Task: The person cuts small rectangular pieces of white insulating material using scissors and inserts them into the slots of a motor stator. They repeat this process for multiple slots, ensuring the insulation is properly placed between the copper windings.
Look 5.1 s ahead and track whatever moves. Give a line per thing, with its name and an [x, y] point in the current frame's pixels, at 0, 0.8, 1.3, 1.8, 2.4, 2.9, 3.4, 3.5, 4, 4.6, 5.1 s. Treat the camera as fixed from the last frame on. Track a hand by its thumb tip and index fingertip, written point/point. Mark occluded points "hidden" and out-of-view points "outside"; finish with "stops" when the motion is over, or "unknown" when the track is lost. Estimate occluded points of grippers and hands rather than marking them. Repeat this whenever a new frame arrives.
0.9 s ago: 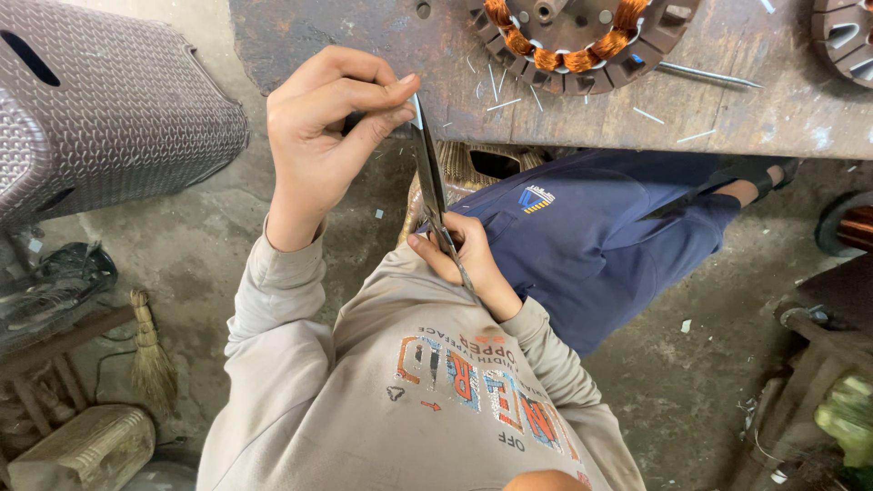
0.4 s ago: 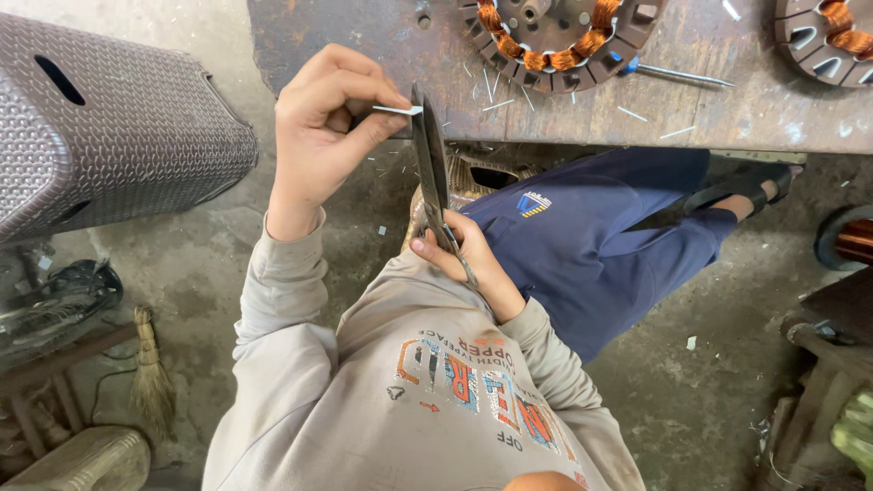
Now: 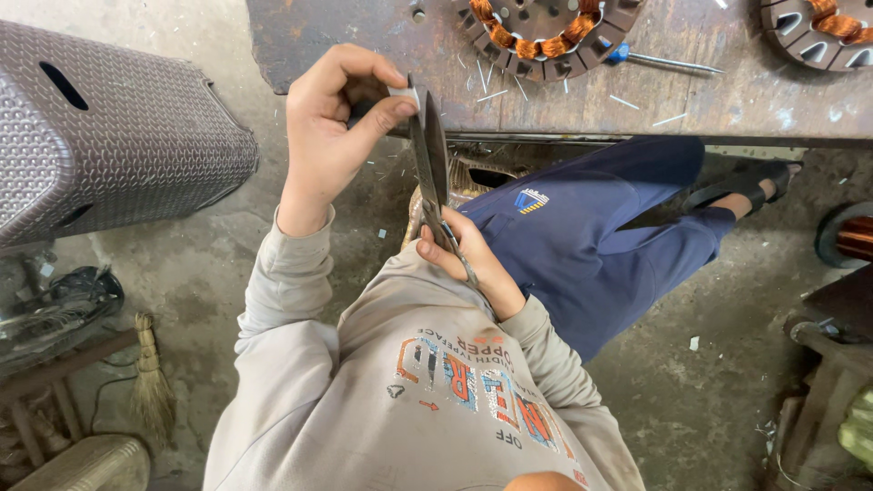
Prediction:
large metal scissors: [434, 206] [431, 208] [430, 208] [502, 308] [496, 320] stops
small white insulation piece: [402, 98] [401, 104] [402, 105] [374, 108] [459, 134] [478, 142] [473, 130] [473, 131] [481, 142] [481, 163] [471, 167]
left hand: [408, 99]/[393, 74] [392, 106]/[383, 91] [395, 103]/[386, 84] [374, 104]/[359, 75] [445, 152]/[446, 126] [460, 152]/[467, 133] [455, 141]/[458, 117] [457, 144]/[459, 121] [460, 149]/[460, 133] [471, 173]/[457, 169] [463, 163]/[448, 161]
right hand: [413, 246]/[419, 233] [409, 245]/[434, 248] [411, 238]/[426, 242] [526, 348]/[549, 328] [484, 147]/[489, 127] [493, 154]/[499, 140] [482, 155]/[494, 138] [482, 154]/[493, 141] [495, 154]/[501, 149] [491, 167]/[500, 152] [480, 164]/[485, 159]

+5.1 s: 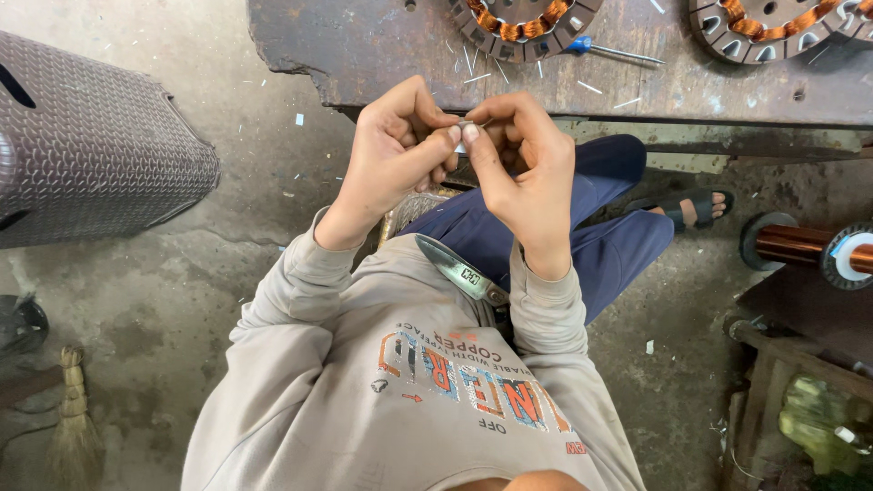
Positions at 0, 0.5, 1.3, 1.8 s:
small white insulation piece: [462, 135] [436, 137] [396, 78] hidden
left hand: [455, 132]/[440, 130] [424, 133]/[401, 127] [387, 85]/[382, 68] [386, 80]/[374, 67]
right hand: [471, 132]/[477, 126] [443, 158]/[445, 119] [406, 90]/[411, 75] [402, 86]/[405, 69]

